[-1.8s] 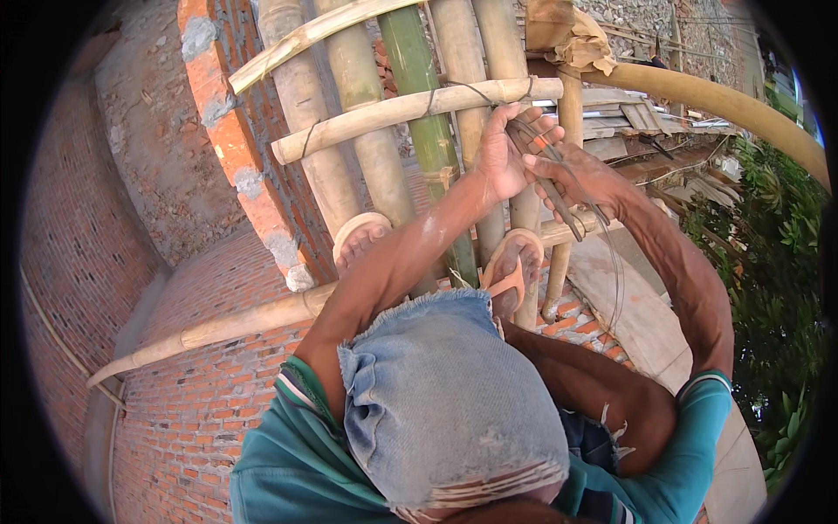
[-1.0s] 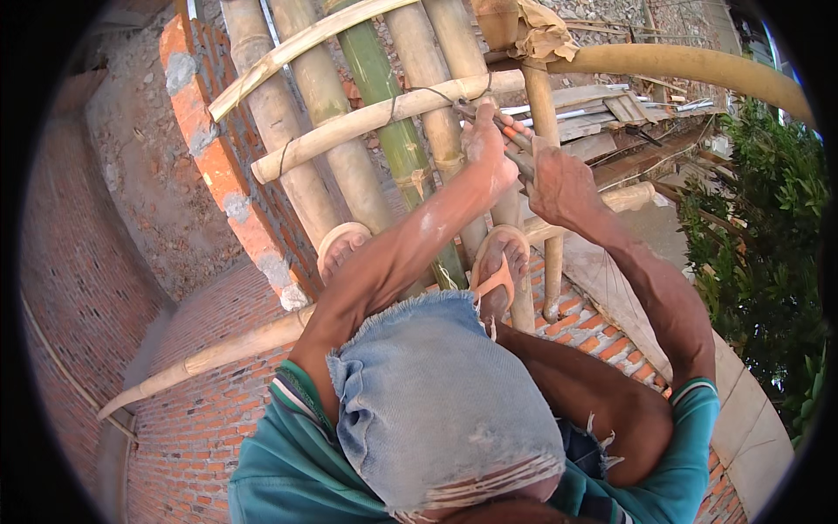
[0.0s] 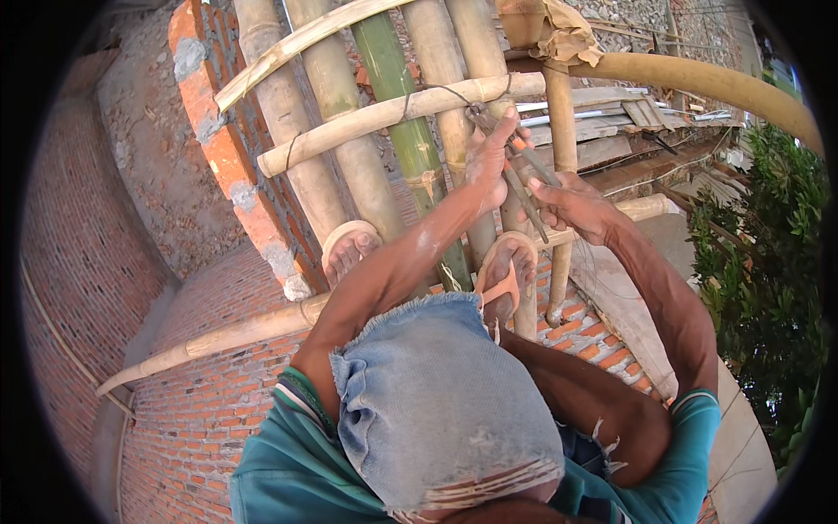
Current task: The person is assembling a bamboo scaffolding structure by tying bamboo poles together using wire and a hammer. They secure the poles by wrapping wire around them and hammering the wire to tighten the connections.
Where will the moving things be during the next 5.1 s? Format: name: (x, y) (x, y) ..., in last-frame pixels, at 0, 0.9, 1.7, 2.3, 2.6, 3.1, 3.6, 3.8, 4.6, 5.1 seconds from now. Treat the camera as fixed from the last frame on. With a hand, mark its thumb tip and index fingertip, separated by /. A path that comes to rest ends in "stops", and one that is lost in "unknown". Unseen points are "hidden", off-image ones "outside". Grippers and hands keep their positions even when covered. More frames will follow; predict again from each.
metal pincers with orange bands: (517, 160) (529, 146) (530, 143) (525, 163) (533, 154) (525, 150) (519, 165) (516, 158) (531, 150) (519, 159)
left hand: (513, 110)/(511, 121) (514, 103)/(516, 118) (528, 106)/(533, 124) (510, 102)/(509, 126) (515, 107)/(514, 121) (515, 106)/(523, 120) (508, 113)/(519, 128) (489, 106)/(520, 115) (503, 97)/(517, 114) (504, 106)/(513, 134)
right hand: (527, 185)/(524, 194) (565, 169)/(564, 142) (555, 170)/(555, 150) (528, 196)/(535, 176) (559, 185)/(564, 176) (555, 192)/(559, 172) (535, 207)/(542, 177) (542, 202)/(547, 160) (560, 175)/(560, 152) (523, 191)/(517, 196)

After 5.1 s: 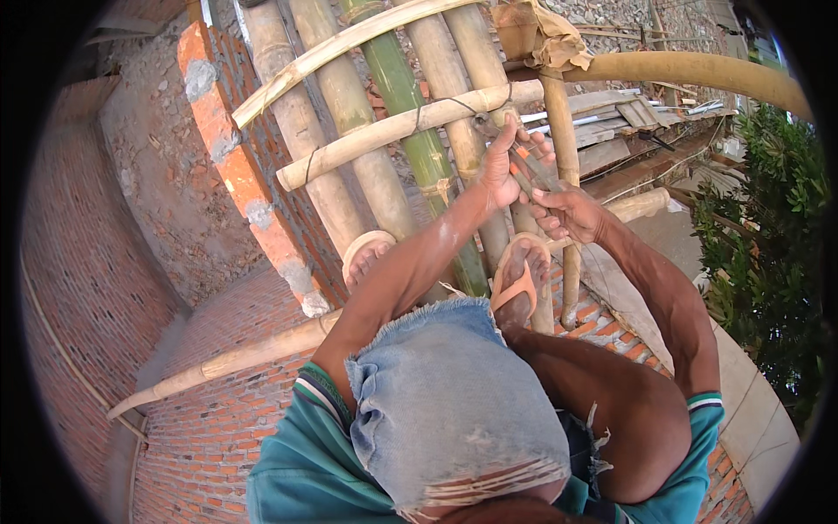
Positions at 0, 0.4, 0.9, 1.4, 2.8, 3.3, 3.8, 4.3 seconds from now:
metal pincers with orange bands: (525, 162) (533, 155) (525, 179) (524, 186) (524, 212) (522, 179) (525, 171) (518, 173)
left hand: (507, 114)/(517, 139) (511, 106)/(520, 135) (499, 111)/(514, 137) (510, 141)/(500, 149) (514, 142)/(492, 154) (496, 140)/(497, 149) (499, 141)/(506, 148) (495, 140)/(497, 146)
right hand: (531, 192)/(526, 198) (553, 192)/(565, 167) (525, 206)/(535, 210) (523, 216)/(518, 221) (542, 218)/(517, 229) (541, 198)/(523, 196) (545, 195)/(534, 190) (526, 188)/(515, 197)

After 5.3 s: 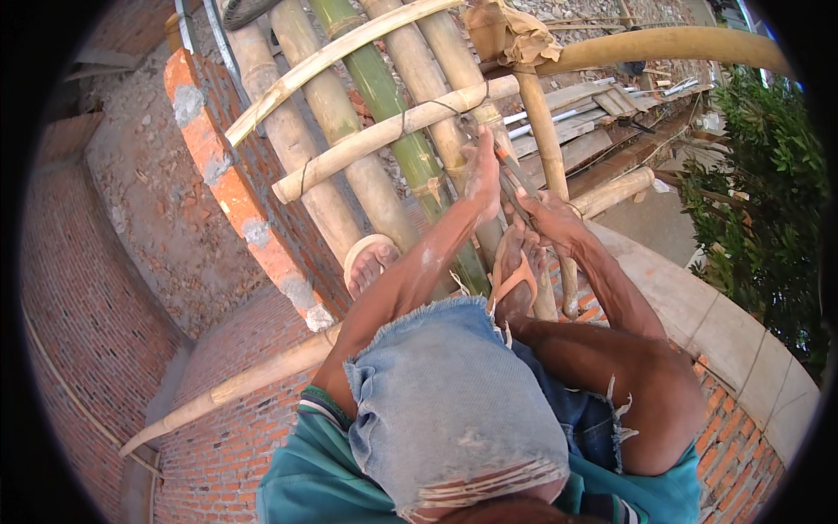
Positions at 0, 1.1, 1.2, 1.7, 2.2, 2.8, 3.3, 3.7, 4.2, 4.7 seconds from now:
metal pincers with orange bands: (508, 170) (478, 172) (471, 175) (508, 184) (402, 77) (369, 73) stops
length of thin tie wire: hidden (572, 179) (567, 185) (586, 192) (565, 199) (483, 209) (469, 212) (450, 206) (328, 211) (300, 222)
left hand: (482, 128)/(490, 146) (497, 133)/(496, 135) (486, 134)/(490, 141) (481, 132)/(509, 150) (448, 61)/(417, 59) (380, 162)/(412, 140) (395, 149)/(414, 154) (367, 159)/(394, 150) (210, 219)/(217, 209) (134, 275)/(135, 269)
right hand: (519, 191)/(513, 206) (574, 195)/(569, 199) (570, 197)/(566, 202) (587, 209)/(572, 218) (568, 211)/(557, 219) (505, 232)/(501, 246) (497, 241)/(502, 247) (488, 237)/(491, 236) (423, 212)/(424, 212) (453, 169)/(447, 140)

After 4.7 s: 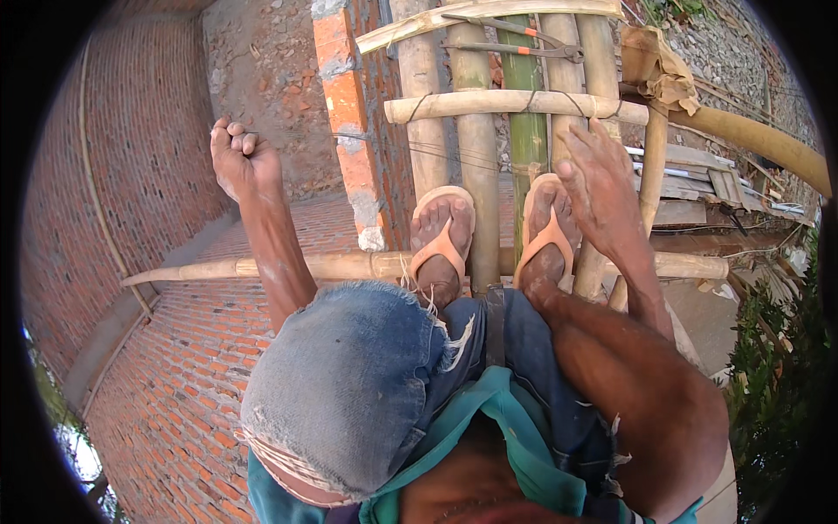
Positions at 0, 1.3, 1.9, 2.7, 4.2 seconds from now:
length of thin tie wire: (399, 143) (434, 168) (449, 165) (488, 169) hidden
left hand: (217, 128)/(220, 123) (305, 118)/(312, 115) (329, 105)/(345, 96) (395, 100)/(391, 86) (385, 109)/(394, 107)
right hand: (560, 163)/(565, 134) (524, 219)/(510, 237) (536, 231)/(529, 243) (591, 234)/(583, 221) (511, 168)/(515, 165)

